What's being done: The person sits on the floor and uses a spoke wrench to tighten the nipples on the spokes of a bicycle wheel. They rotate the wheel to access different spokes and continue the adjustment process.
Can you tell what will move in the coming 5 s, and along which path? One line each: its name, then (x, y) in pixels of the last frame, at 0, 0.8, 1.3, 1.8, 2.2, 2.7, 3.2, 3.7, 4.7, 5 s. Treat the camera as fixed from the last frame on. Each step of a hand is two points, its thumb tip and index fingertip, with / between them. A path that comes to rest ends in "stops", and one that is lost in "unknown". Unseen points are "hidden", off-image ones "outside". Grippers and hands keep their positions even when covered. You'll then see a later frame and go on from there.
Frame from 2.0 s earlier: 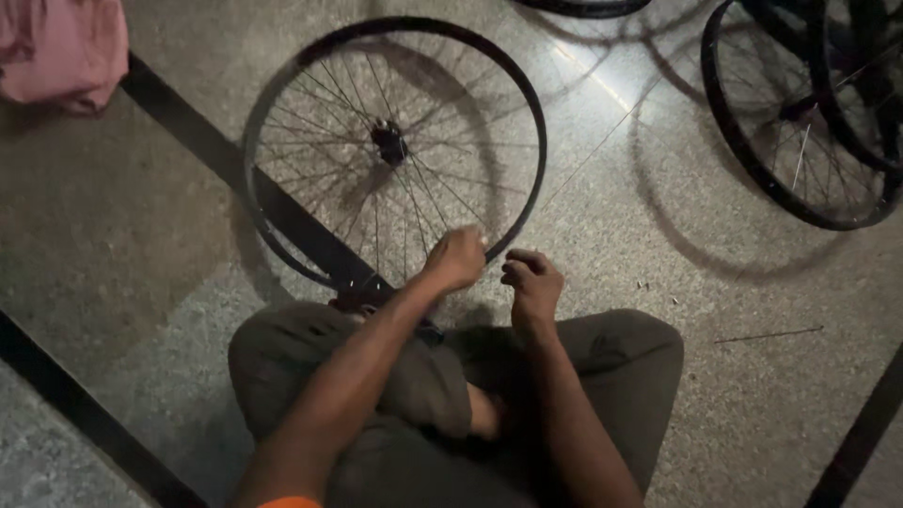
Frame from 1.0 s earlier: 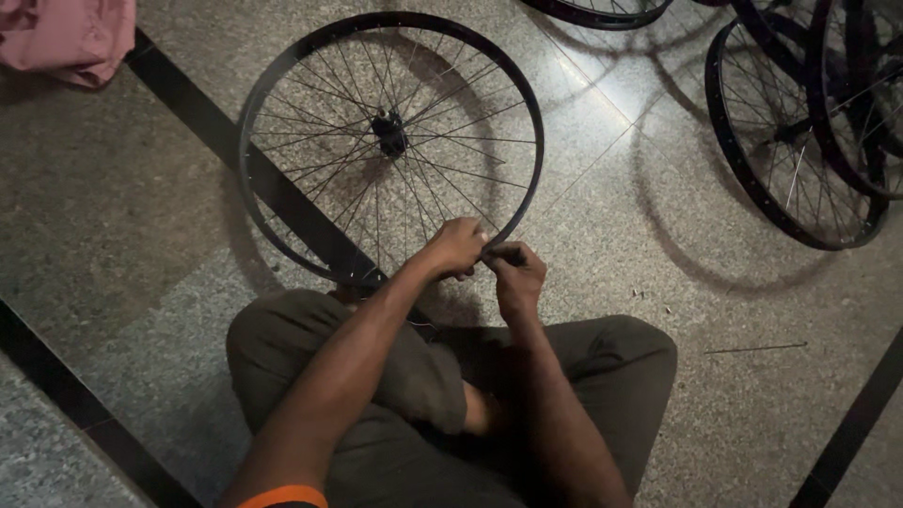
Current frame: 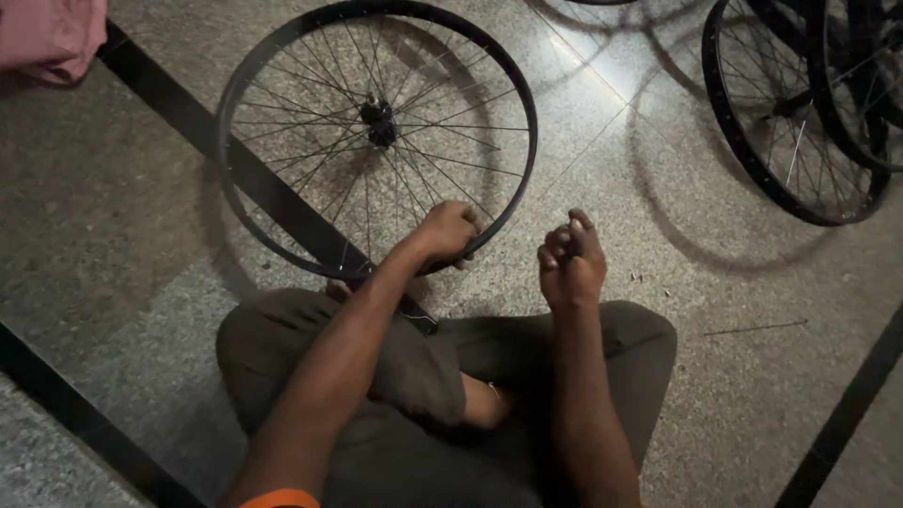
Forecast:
black spoked bicycle wheel: (378, 137) (378, 135) (377, 133) (378, 135) (378, 133) (377, 134) (380, 133) (381, 134) (396, 132) (387, 134)
left hand: (473, 231)/(478, 235) (480, 228)/(476, 236) (473, 229)/(476, 234) (478, 225)/(473, 235) (472, 229)/(471, 235) (478, 226)/(476, 237) (478, 220)/(470, 233) (479, 233)/(472, 240) (437, 240)/(434, 238) (427, 210)/(413, 205)
right hand: (577, 223)/(574, 211) (498, 247)/(499, 238) (486, 247)/(489, 243) (482, 246)/(484, 242) (479, 243)/(487, 240) (478, 243)/(482, 240) (480, 241)/(482, 240) (477, 246)/(481, 243) (546, 216)/(543, 207) (499, 217)/(496, 222)

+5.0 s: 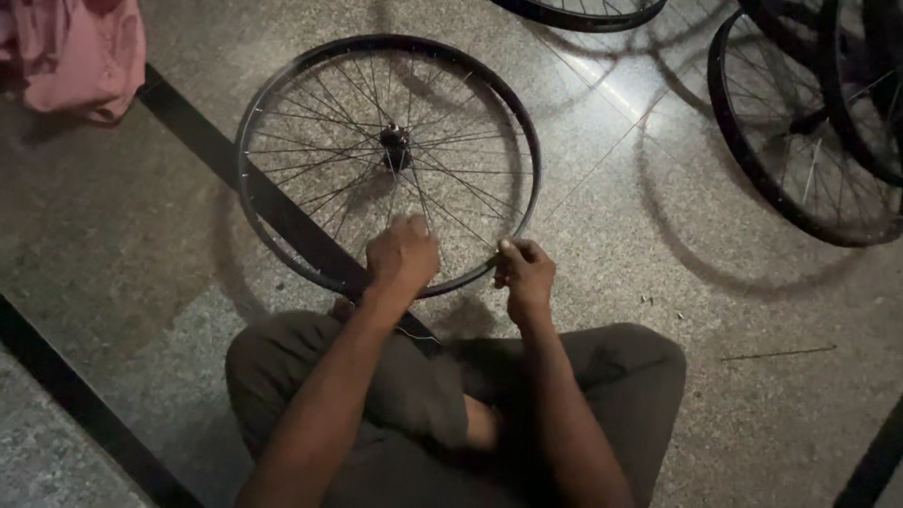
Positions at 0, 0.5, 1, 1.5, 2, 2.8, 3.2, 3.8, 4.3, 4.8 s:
left hand: (430, 237)/(417, 231) (447, 210)/(427, 192) (431, 175)/(430, 201) (427, 155)/(423, 178) (437, 214)/(430, 212) (430, 259)/(421, 253) (461, 267)/(450, 264) (490, 241)/(479, 243) stops
right hand: (505, 243)/(503, 247) (459, 272)/(465, 270) (458, 272)/(463, 270) (463, 273)/(466, 271) (452, 293)/(455, 291) (496, 265)/(494, 263) (507, 260)/(508, 259) (498, 270)/(499, 265) stops

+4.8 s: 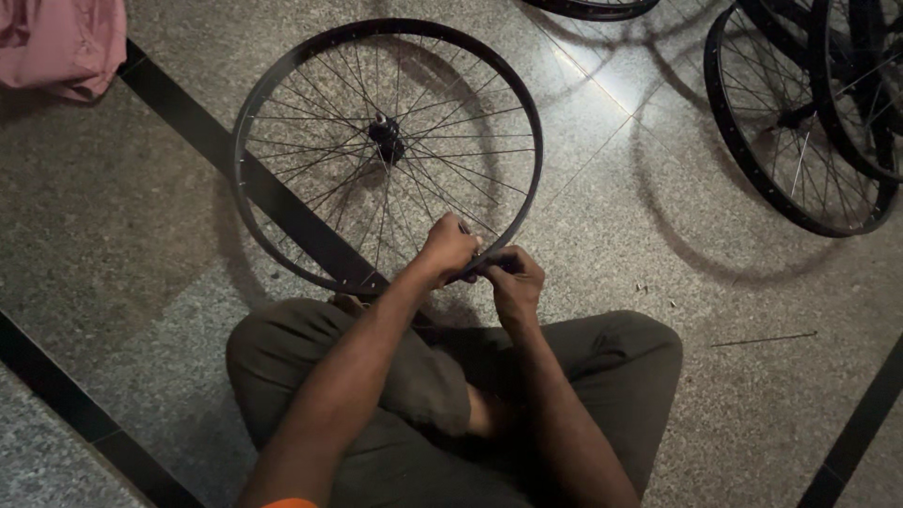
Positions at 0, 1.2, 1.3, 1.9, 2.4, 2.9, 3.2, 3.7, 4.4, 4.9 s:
black spoked bicycle wheel: (387, 152) (396, 164) (394, 162) (394, 161) (396, 162) (401, 160) (384, 157) (385, 155) (391, 171) (395, 178)
small metal spoke nipples: (639, 288) (639, 288) (639, 288) (639, 288) (639, 288) (639, 288) (639, 288) (639, 288) (696, 336) (734, 368)
left hand: (480, 238)/(470, 239) (493, 250)/(482, 253) (491, 243)/(481, 247) (489, 243)/(481, 249) (490, 258)/(485, 260) (469, 270)/(460, 262) (487, 244)/(475, 235) (490, 241)/(478, 244) (453, 245)/(445, 237) (445, 252)/(435, 254)
right hand: (487, 265)/(490, 261) (496, 270)/(501, 264) (496, 270)/(501, 265) (497, 269)/(500, 263) (492, 277)/(492, 269) (471, 307)/(470, 301) (498, 296)/(497, 278) (655, 295)/(689, 278) (631, 337)/(630, 326) (710, 352)/(714, 346)

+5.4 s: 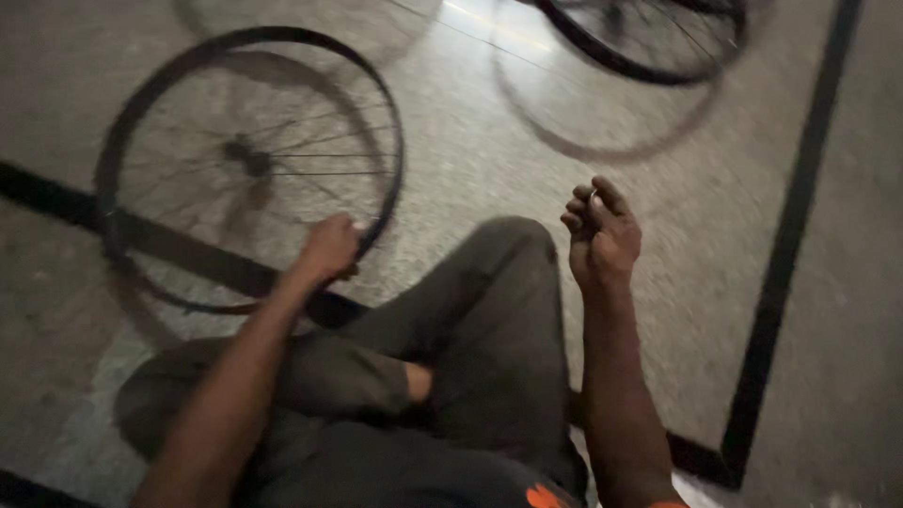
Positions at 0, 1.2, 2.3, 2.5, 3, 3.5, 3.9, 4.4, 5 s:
black spoked bicycle wheel: (250, 167) (241, 151) (240, 150) (242, 150) (242, 151) (245, 151) (247, 148) (244, 149) (257, 151)
left hand: (355, 228)/(351, 236) (373, 210)/(373, 216) (366, 206)/(363, 216) (367, 212)/(366, 225) (364, 214)/(367, 220) (371, 217)/(368, 224) (368, 208)/(363, 219) (367, 220)/(365, 229) (376, 226)/(370, 243)
right hand: (597, 201)/(595, 184) (391, 234)/(387, 227) (379, 228)/(380, 224) (381, 228)/(380, 223) (380, 230)/(386, 223) (379, 232)/(381, 232) (405, 195)/(382, 211) (402, 228)/(396, 219) (442, 187)/(435, 183)

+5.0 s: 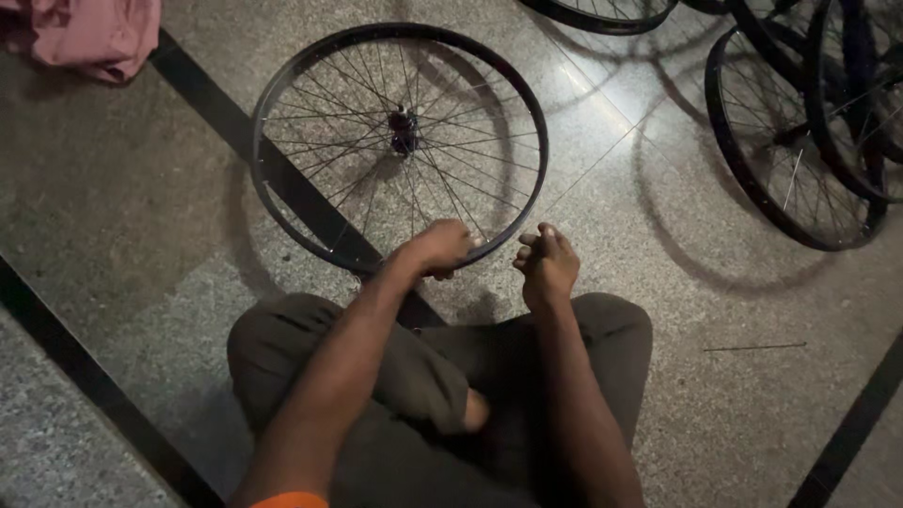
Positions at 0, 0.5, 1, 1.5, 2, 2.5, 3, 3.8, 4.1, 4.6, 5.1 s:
black spoked bicycle wheel: (401, 144) (394, 161) (391, 163) (375, 146) (366, 172) (369, 174) (366, 176) (362, 157) stops
left hand: (475, 245)/(462, 257) (433, 273)/(430, 272) (447, 180)/(406, 164) (406, 181)/(400, 179) (387, 187)/(391, 195) (393, 195)/(402, 200) (433, 248)/(431, 251) (451, 222)/(445, 217) stops
right hand: (548, 231)/(540, 224) (541, 229)/(540, 225) (519, 231)/(516, 235) (489, 235)/(488, 240) (494, 231)/(493, 236) (495, 234)/(493, 240) (494, 234)/(493, 237) (478, 250)/(480, 242) (478, 246)/(477, 238) (461, 251)/(464, 246) (464, 252)/(471, 246)

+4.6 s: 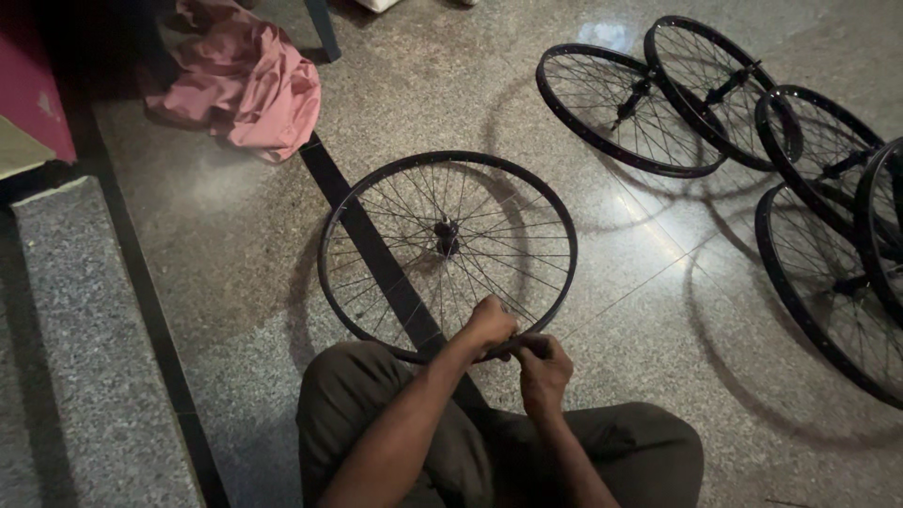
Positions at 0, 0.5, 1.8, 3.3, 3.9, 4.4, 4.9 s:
right hand: (519, 346)/(523, 342) (522, 348)/(529, 343) (554, 342)/(547, 336) (525, 333)/(525, 329) (531, 335)/(533, 329) (519, 341)/(520, 335) (519, 341)/(524, 337)

